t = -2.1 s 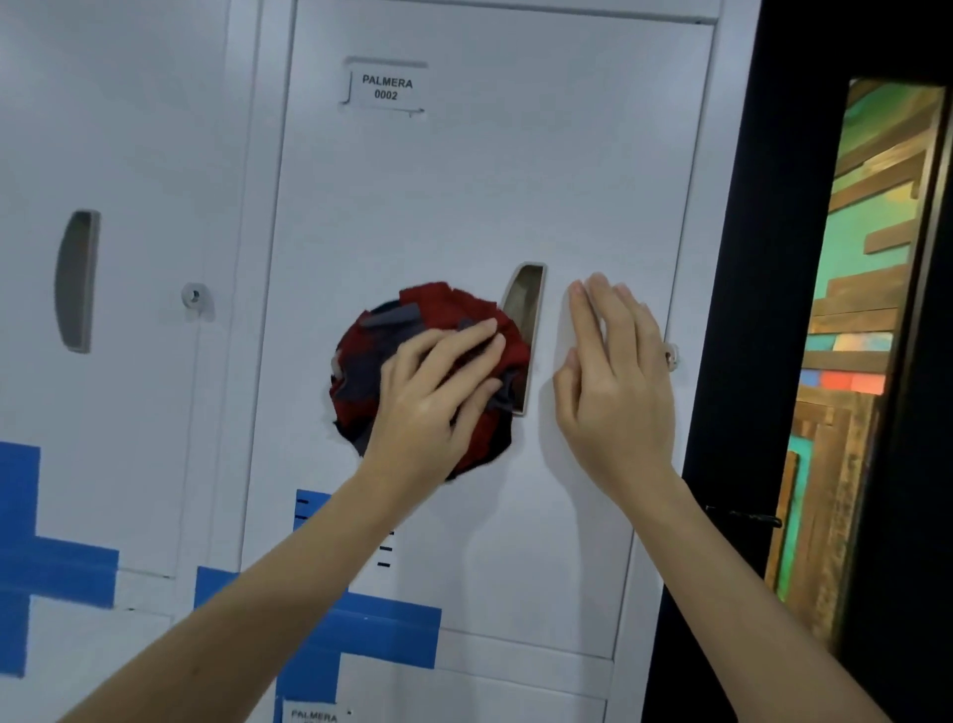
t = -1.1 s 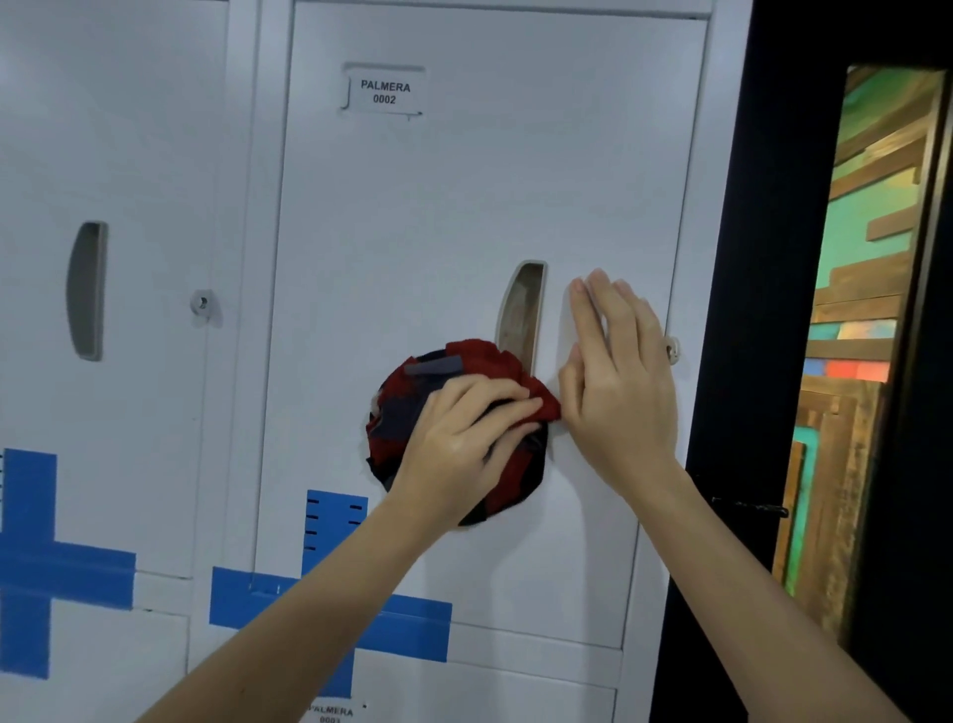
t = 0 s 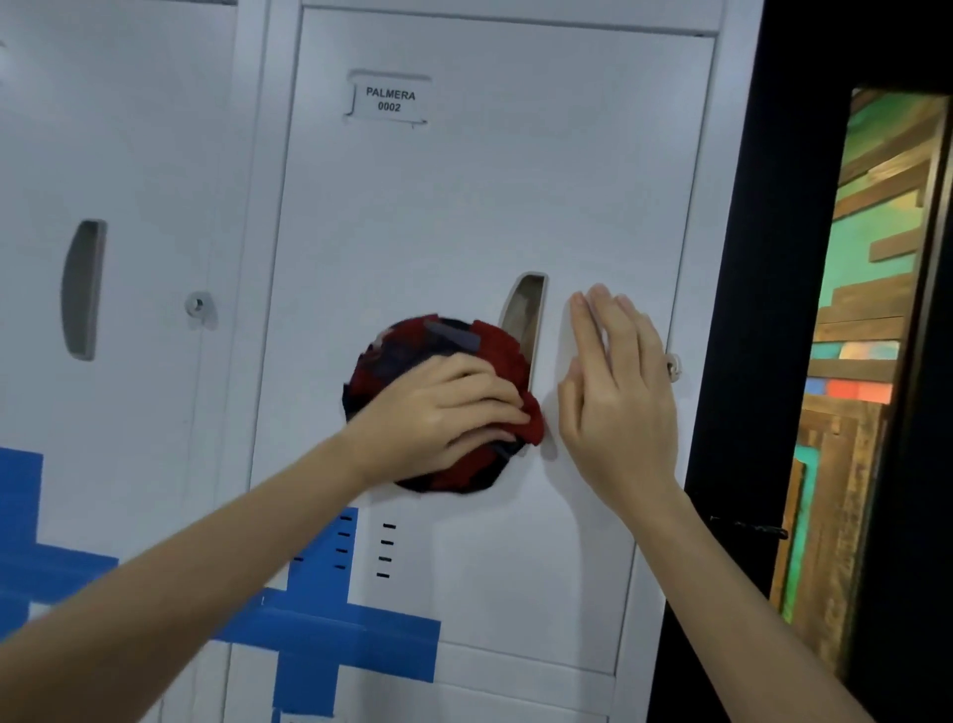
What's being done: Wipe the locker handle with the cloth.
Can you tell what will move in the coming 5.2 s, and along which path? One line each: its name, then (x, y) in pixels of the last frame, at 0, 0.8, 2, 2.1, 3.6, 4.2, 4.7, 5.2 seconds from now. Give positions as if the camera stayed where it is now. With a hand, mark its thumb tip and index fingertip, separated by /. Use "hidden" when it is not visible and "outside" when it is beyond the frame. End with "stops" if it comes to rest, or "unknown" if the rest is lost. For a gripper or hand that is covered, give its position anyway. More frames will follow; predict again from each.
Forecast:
red and dark patchwork cloth: (442, 404) (453, 296) (458, 310) (450, 325) (471, 448) (435, 390) (437, 328) (430, 342)
left hand: (511, 419)/(521, 408) (519, 276)/(522, 254) (529, 269)/(524, 258) (523, 281)/(515, 270) (535, 400)/(529, 386) (512, 395)/(511, 383) (510, 321)/(504, 303) (506, 330)/(503, 311)

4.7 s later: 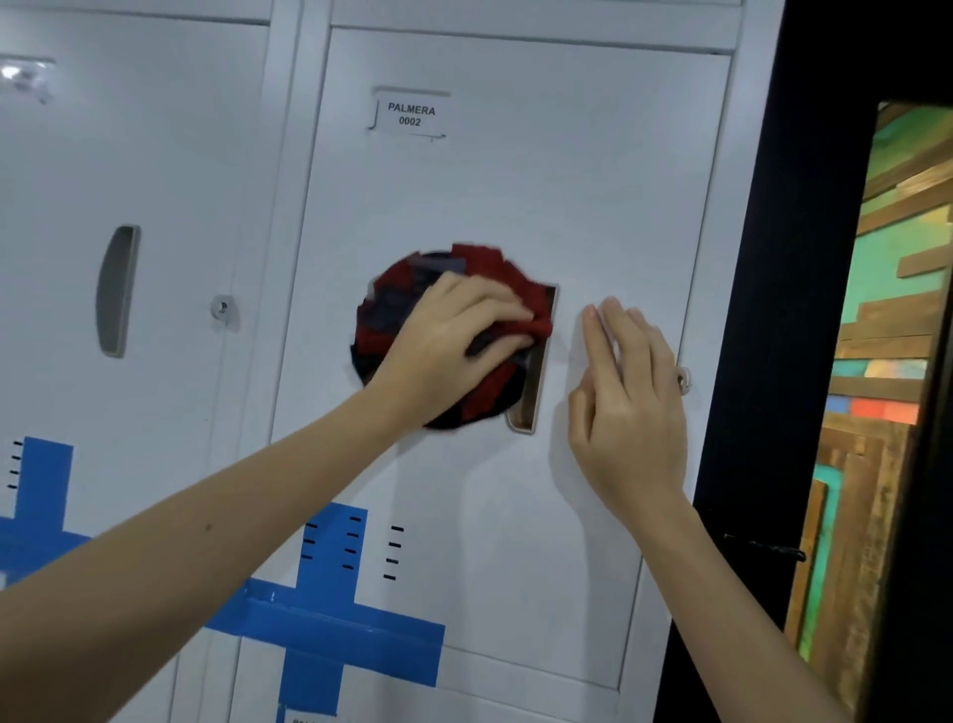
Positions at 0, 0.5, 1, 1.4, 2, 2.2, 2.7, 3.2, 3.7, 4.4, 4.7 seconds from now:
red and dark patchwork cloth: (450, 335) (443, 349) (446, 348) (461, 463) (559, 446) (579, 394) (573, 380) (597, 320) (555, 366) (562, 386) (566, 354)
left hand: (522, 330)/(516, 312) (518, 339)/(515, 321) (515, 329)/(510, 311) (525, 417)/(513, 406) (522, 358)/(511, 368) (507, 369)/(497, 361) (492, 324)/(489, 278) (477, 319)/(483, 269) stops
right hand: (607, 365)/(606, 305) (607, 366)/(606, 306) (606, 369)/(605, 307) (601, 366)/(601, 307) (598, 407)/(582, 378) (623, 346)/(594, 327) (549, 363)/(555, 307) (571, 297)/(588, 247) (524, 349)/(518, 301) (530, 366)/(522, 317) (532, 332)/(529, 284)

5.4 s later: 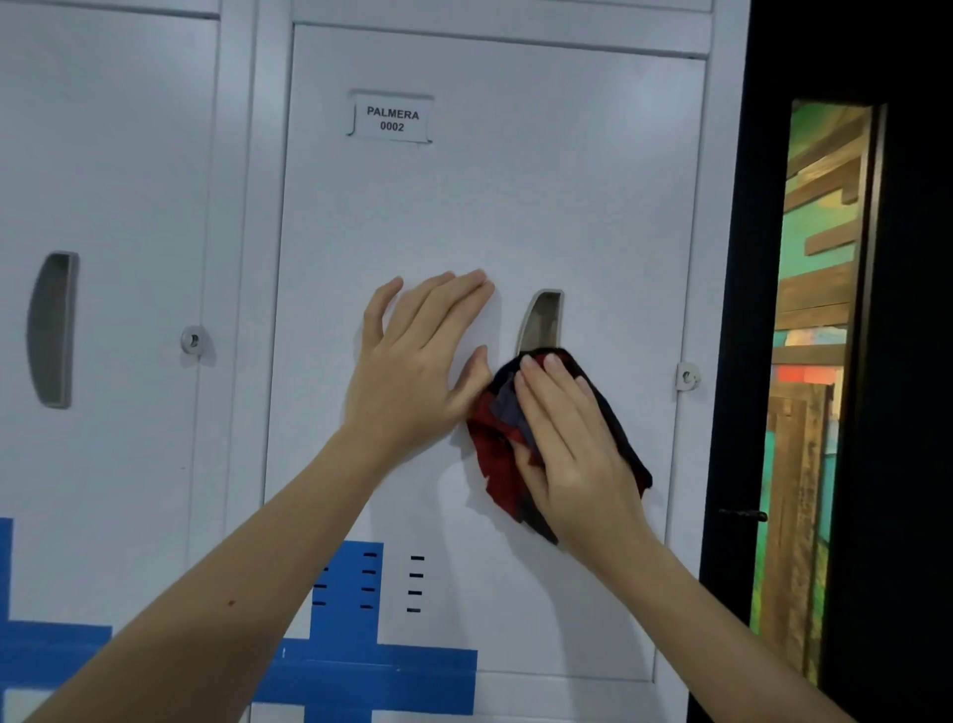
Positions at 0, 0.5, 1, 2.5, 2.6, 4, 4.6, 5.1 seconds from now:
red and dark patchwork cloth: (555, 444) (583, 433) (598, 390) (592, 400) (597, 382) (597, 405) (604, 408) (591, 397)
left hand: (476, 333)/(476, 279) (474, 334)/(475, 277) (483, 335)/(484, 276) (484, 339)/(478, 278) (483, 339)/(477, 278) (482, 342)/(477, 281) (484, 340)/(480, 279) (491, 351)/(482, 278)
right hand: (530, 417)/(530, 368) (564, 417)/(558, 364) (548, 387)/(578, 332) (556, 365)/(550, 341) (564, 348)/(554, 329) (573, 363)/(561, 365) (593, 376)/(625, 324) (542, 378)/(543, 352)

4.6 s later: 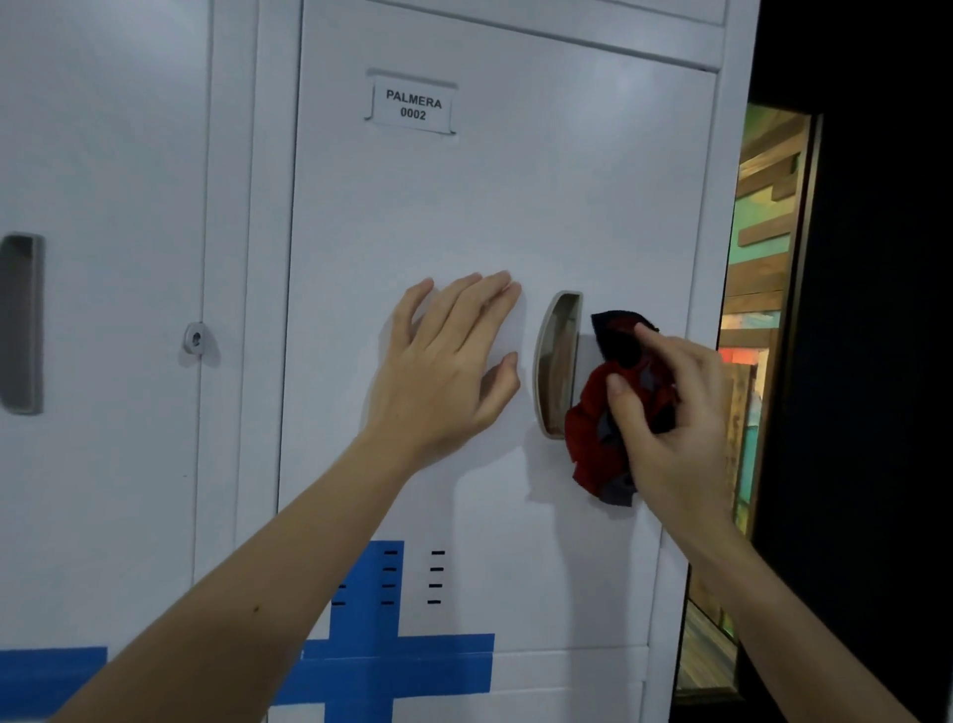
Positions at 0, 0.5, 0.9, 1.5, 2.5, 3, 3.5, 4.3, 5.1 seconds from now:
red and dark patchwork cloth: (622, 407) (604, 395) (605, 408) (623, 379) (620, 418) (583, 389) (612, 364) (606, 411) (593, 442)
left hand: (506, 341)/(500, 278) (512, 350)/(501, 277) (508, 349)/(500, 279) (505, 344)/(498, 280) (507, 351)/(499, 279) (497, 360)/(488, 284) stops
right hand: (615, 377)/(641, 327) (557, 377)/(556, 351) (570, 379)/(578, 374) (590, 380)/(591, 372) (620, 376)/(618, 389) (555, 371)/(568, 328) (597, 372)/(587, 359) (575, 411)/(575, 390) (589, 396)/(583, 416)

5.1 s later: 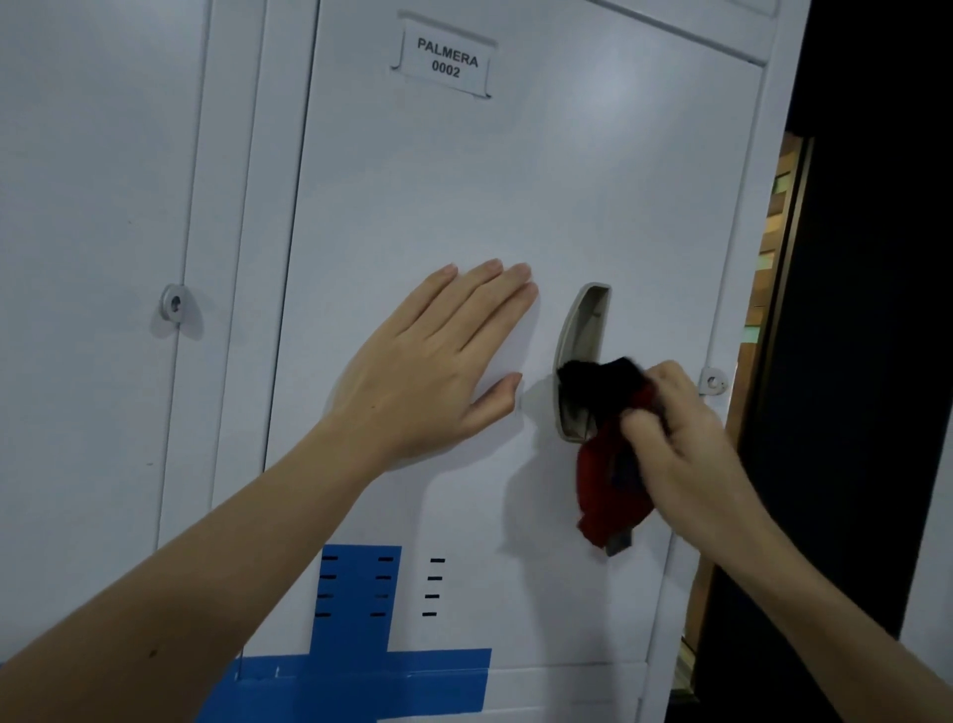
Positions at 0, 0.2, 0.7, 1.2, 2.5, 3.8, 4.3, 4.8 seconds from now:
red and dark patchwork cloth: (615, 447) (654, 406) (575, 444) (579, 444) (512, 328) (532, 423) (528, 355) (515, 448)
left hand: (512, 359)/(514, 271) (512, 358)/(514, 269) (514, 357)/(517, 271) (526, 359)/(527, 286) (529, 329)/(569, 303) (572, 399)/(574, 383) (573, 342)/(580, 325) (554, 421)/(550, 417)
right hand: (611, 398)/(606, 419) (651, 372)/(643, 393) (566, 382)/(562, 398) (553, 380)/(553, 409) (624, 373)/(631, 314) stops

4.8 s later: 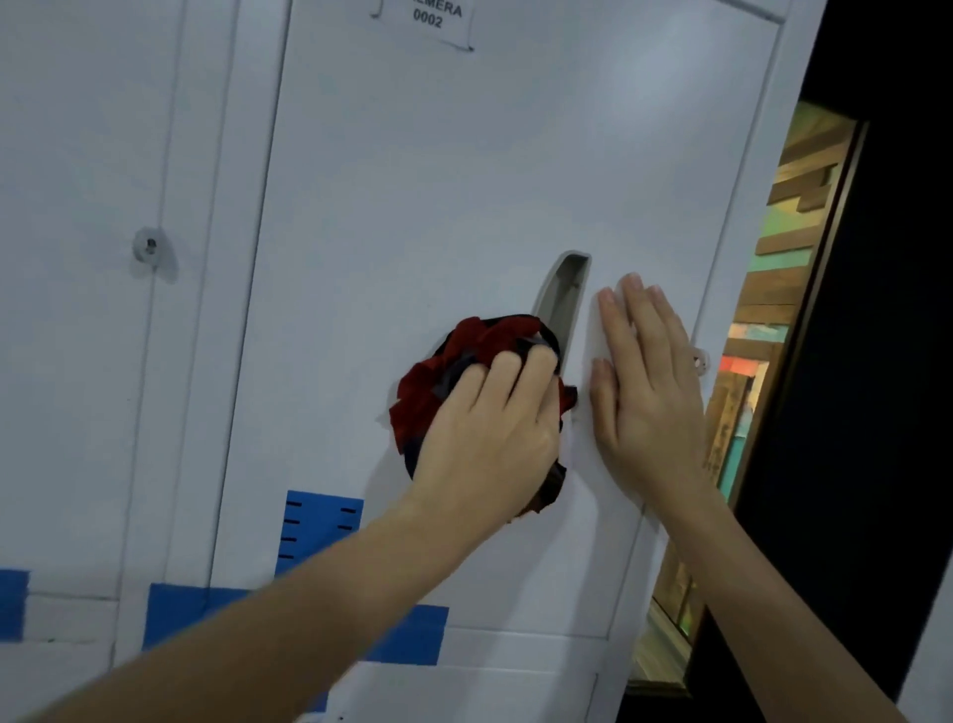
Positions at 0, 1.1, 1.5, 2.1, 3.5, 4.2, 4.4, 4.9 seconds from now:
red and dark patchwork cloth: (482, 414) (482, 426) (465, 452) (489, 403) (498, 430) (529, 289) (529, 299) (498, 439)
left hand: (522, 390)/(523, 387) (508, 401)/(511, 407) (512, 426)/(524, 409) (540, 402)/(522, 376) (553, 396)/(518, 407) (565, 279)/(570, 229) (567, 279)/(576, 246) (527, 409)/(538, 393)

